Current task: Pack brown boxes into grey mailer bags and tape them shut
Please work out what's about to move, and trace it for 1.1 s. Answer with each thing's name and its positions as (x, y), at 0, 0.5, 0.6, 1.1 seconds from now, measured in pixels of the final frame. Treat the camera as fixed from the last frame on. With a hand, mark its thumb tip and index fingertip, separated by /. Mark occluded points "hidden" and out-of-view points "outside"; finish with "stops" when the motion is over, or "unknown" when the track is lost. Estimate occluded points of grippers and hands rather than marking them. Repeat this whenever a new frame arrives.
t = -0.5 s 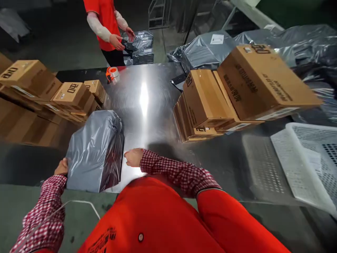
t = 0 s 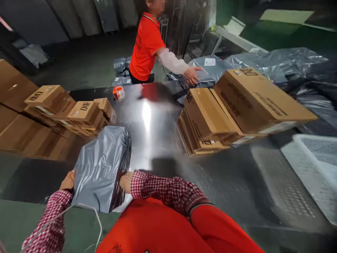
filled grey mailer bag: (103, 169) (90, 174) (95, 173) (92, 195)
orange tape dispenser: hidden (149, 181) (162, 175) (146, 173)
left hand: (72, 170)/(74, 173) (127, 134)/(122, 130) (133, 145)/(128, 137) (124, 200)/(123, 200)

